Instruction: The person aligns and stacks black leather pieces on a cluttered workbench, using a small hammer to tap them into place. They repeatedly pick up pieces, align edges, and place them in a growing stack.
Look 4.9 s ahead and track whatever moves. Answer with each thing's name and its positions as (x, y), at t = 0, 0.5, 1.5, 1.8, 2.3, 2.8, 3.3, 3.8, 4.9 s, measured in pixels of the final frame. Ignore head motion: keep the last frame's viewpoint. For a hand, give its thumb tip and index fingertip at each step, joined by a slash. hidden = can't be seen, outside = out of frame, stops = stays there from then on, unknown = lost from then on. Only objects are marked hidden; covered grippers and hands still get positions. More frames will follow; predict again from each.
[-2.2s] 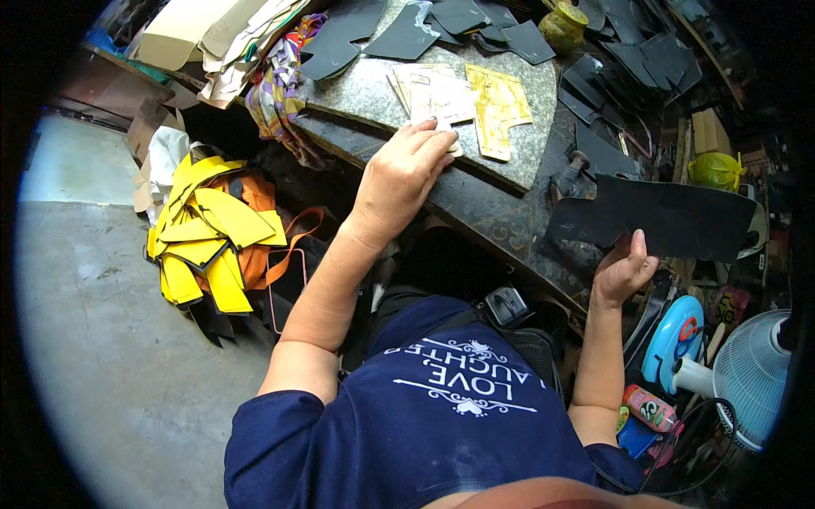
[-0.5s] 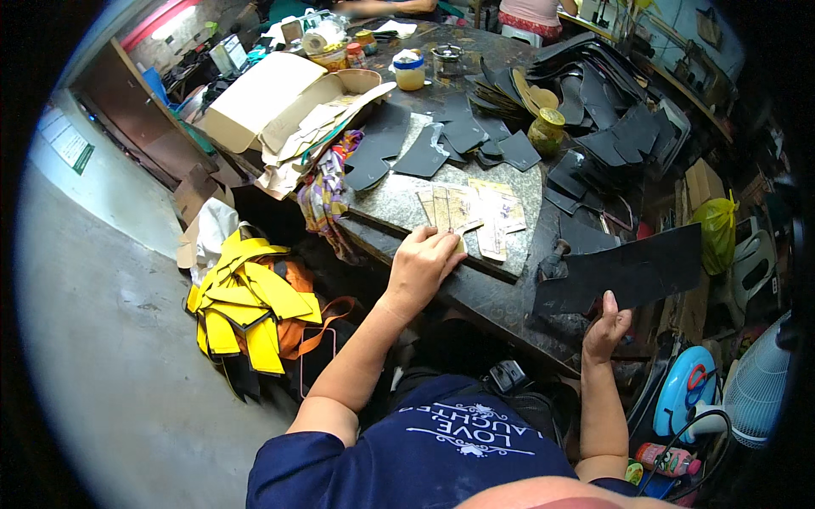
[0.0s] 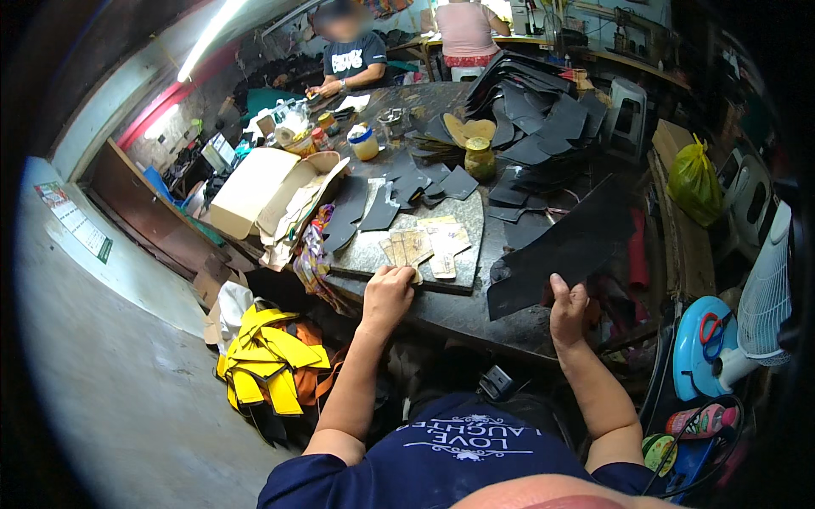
long black leather piece: (563, 252) (564, 249) (574, 254) (577, 256) (580, 259) (579, 260) (579, 261) (571, 259) (586, 257)
L-shaped cardboard template: (413, 248) (415, 248) (398, 226) (444, 253) (451, 258) (451, 259) (452, 250) (452, 250) (465, 250)
left hand: (409, 286)/(411, 275) (408, 288)/(409, 276) (384, 262)/(389, 242) (457, 294)/(456, 272) (450, 308)/(456, 292) (453, 308)/(456, 292) (442, 292)/(420, 259) (411, 303)/(411, 284) (464, 296)/(467, 273)
right hand: (556, 276)/(553, 288) (554, 273)/(552, 289) (563, 280)/(561, 276) (565, 281)/(562, 278) (567, 285)/(567, 276) (566, 287)/(563, 285) stops

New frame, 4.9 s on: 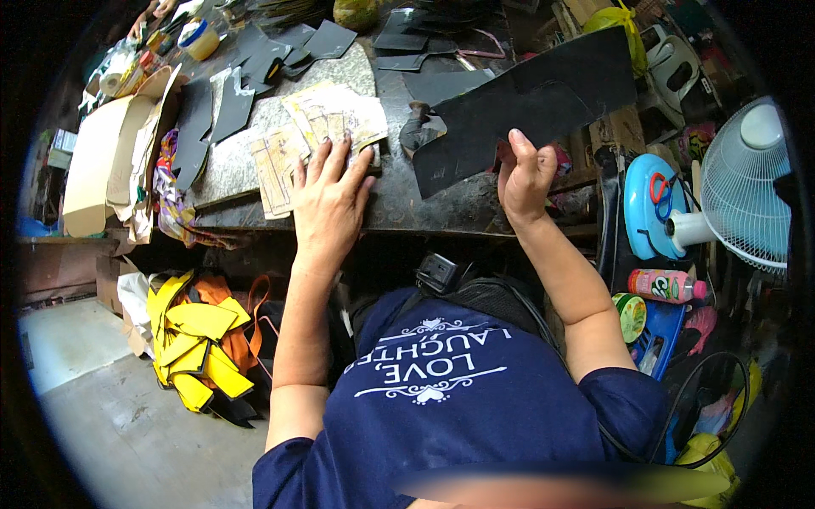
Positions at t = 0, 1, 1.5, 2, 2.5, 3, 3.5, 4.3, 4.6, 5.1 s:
long black leather piece: (528, 108) (531, 124) (530, 121) (541, 123) (549, 121) (540, 107) (459, 85) (439, 105) (439, 107) (433, 113)
notched black leather piece: (443, 87) (443, 87) (443, 87) (443, 87) (467, 81) (395, 45) (396, 215) (399, 226) (399, 229) (407, 234)
L-shaped cardboard template: (357, 120) (323, 110) stops
left hand: (371, 179)/(368, 149) (322, 171)/(325, 142) (318, 176)/(323, 143) (329, 159)/(318, 124) (437, 82)/(453, 63) (377, 31)/(375, 13) (389, 180)/(393, 147) (395, 187)/(403, 149) (395, 185)/(402, 149) (407, 141)/(422, 154)
right hand: (511, 137)/(507, 148) (524, 146)/(521, 135) (523, 146)/(519, 139) (514, 145)/(523, 135) (518, 148)/(532, 130) (508, 147)/(520, 127) (458, 109)/(457, 83) (442, 129)/(439, 98) (442, 129)/(439, 96) (441, 128)/(436, 102)

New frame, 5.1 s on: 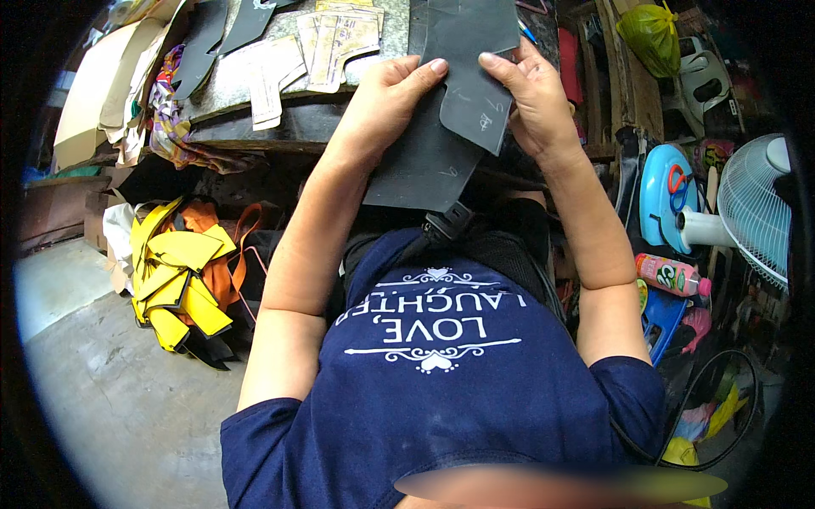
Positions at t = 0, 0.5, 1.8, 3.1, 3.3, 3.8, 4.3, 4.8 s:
long black leather piece: (474, 41) (476, 47) (465, 41) (457, 39) (452, 37) (453, 31) (461, 26) (410, 6)
notched black leather piece: (425, 160) (438, 163) (449, 151) (448, 153) (446, 154) (451, 147) (450, 152) (373, 119)
small hammer: (503, 58) (503, 58) (503, 58) (503, 58) (503, 58) (503, 58) (503, 58) (475, 71)
left hand: (442, 62)/(453, 81) (454, 60)/(461, 79) (439, 101)/(455, 91) (445, 89)/(451, 84) (456, 94)/(455, 85) (459, 89)/(458, 82) (462, 91)/(463, 80) (390, 50)/(387, 54)
right hand: (480, 56)/(476, 33) (476, 70)/(485, 40) (475, 57)/(478, 8) (465, 55)/(466, 4) (464, 50)/(463, 8) (479, 101)/(462, 106) (476, 114)/(456, 115) (493, 102)/(503, 88)

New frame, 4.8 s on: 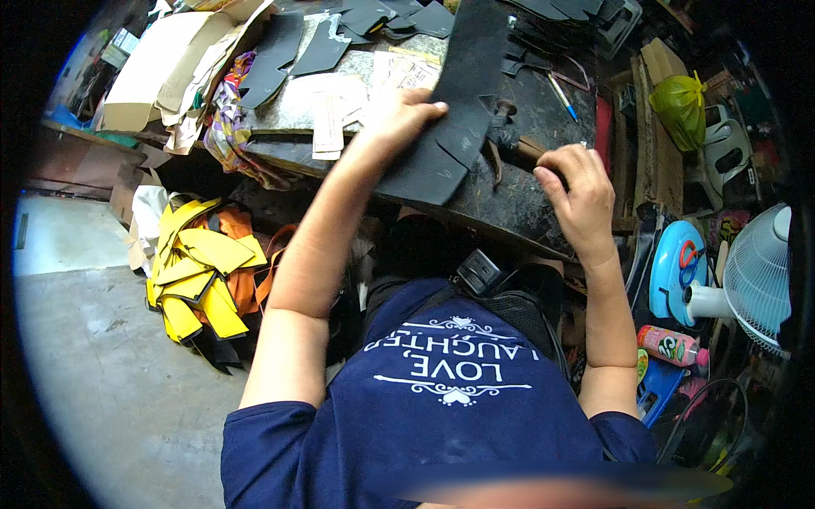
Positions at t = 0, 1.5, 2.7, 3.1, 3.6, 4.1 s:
long black leather piece: (471, 70) (429, 146) (460, 84) (478, 71) (483, 66) (477, 60)
notched black leather piece: (423, 172) (362, 246) (410, 181) (429, 151) (430, 135) (430, 132)
small hammer: (525, 149) (505, 82) (471, 118) (480, 117) (496, 114) (530, 119)
left hand: (448, 110)/(444, 112) (375, 207)/(358, 179) (412, 153)/(395, 127) (415, 119)/(407, 95) (419, 99)/(411, 78) (416, 99)/(408, 81)
right hand: (533, 175)/(543, 162) (503, 120)/(499, 90) (493, 138)/(489, 109) (506, 135)/(503, 105) (514, 136)/(513, 104) (532, 145)/(536, 109)

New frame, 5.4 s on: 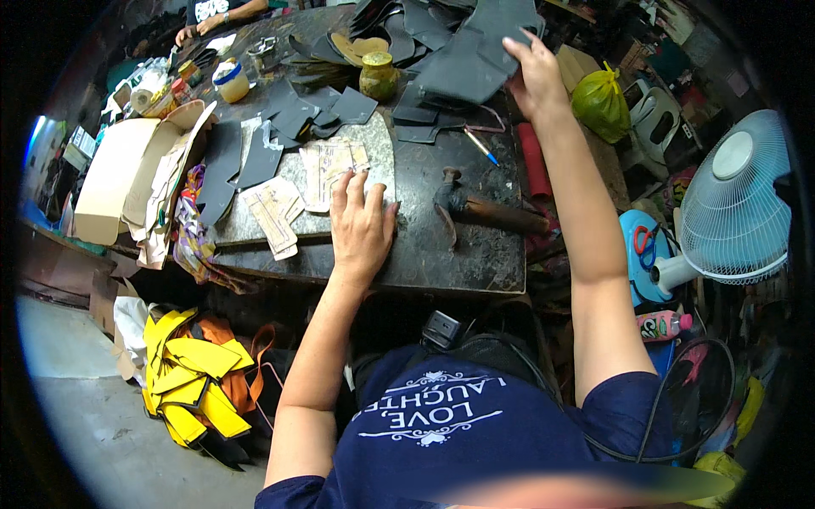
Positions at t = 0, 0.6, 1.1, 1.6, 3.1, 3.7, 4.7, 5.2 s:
long black leather piece: (499, 23) (451, 57) hidden hidden hidden hidden hidden hidden
long black leather piece: hidden hidden hidden hidden (430, 170) (438, 181) (474, 165) (481, 155)
notched black leather piece: (416, 132) (412, 133) (406, 103) (336, 166) (347, 163) (347, 163) (292, 157) (286, 180)
left hand: (390, 205)/(382, 187) (397, 206)/(389, 197) (403, 209)/(391, 203) (335, 207)/(316, 200) (423, 259)/(401, 235) (262, 185)/(247, 172) (274, 183)/(270, 169) (366, 182)/(357, 150)
right hand: (505, 40)/(506, 29) (427, 128)/(422, 105) (420, 113)/(404, 92) (370, 195)/(350, 165) (438, 213)/(425, 211) (450, 215)/(437, 218) (476, 200)/(465, 189) (477, 198)/(469, 187)

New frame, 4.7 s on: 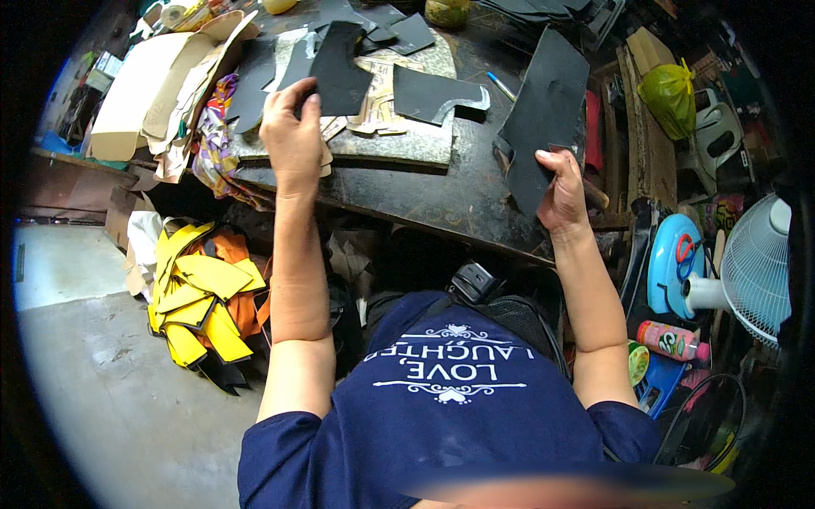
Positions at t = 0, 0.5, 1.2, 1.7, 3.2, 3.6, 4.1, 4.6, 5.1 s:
long black leather piece: (545, 117) (555, 109) (551, 113) (549, 113) (518, 122) (517, 120) (516, 123) (521, 119) (528, 117)
notched black leather piece: (339, 70) (329, 94) stops
notched black leather piece: (433, 95) (449, 93) (421, 106) (396, 127) (406, 121) stops
left hand: (314, 95)/(311, 80) (420, 109)/(416, 73) (413, 112)/(398, 83) (341, 117)/(310, 98) (435, 169)/(432, 155) (436, 173)/(434, 164) (431, 169)/(429, 162) (338, 130)/(330, 121) (420, 164)/(414, 150)
right hand: (539, 154)/(529, 140) (541, 153)/(534, 139) (540, 157)/(529, 136) (539, 158)/(528, 136) (520, 157)/(504, 140) (526, 149)/(507, 143) (525, 148)/(504, 144) (523, 151)/(510, 148) (526, 157)/(512, 143)

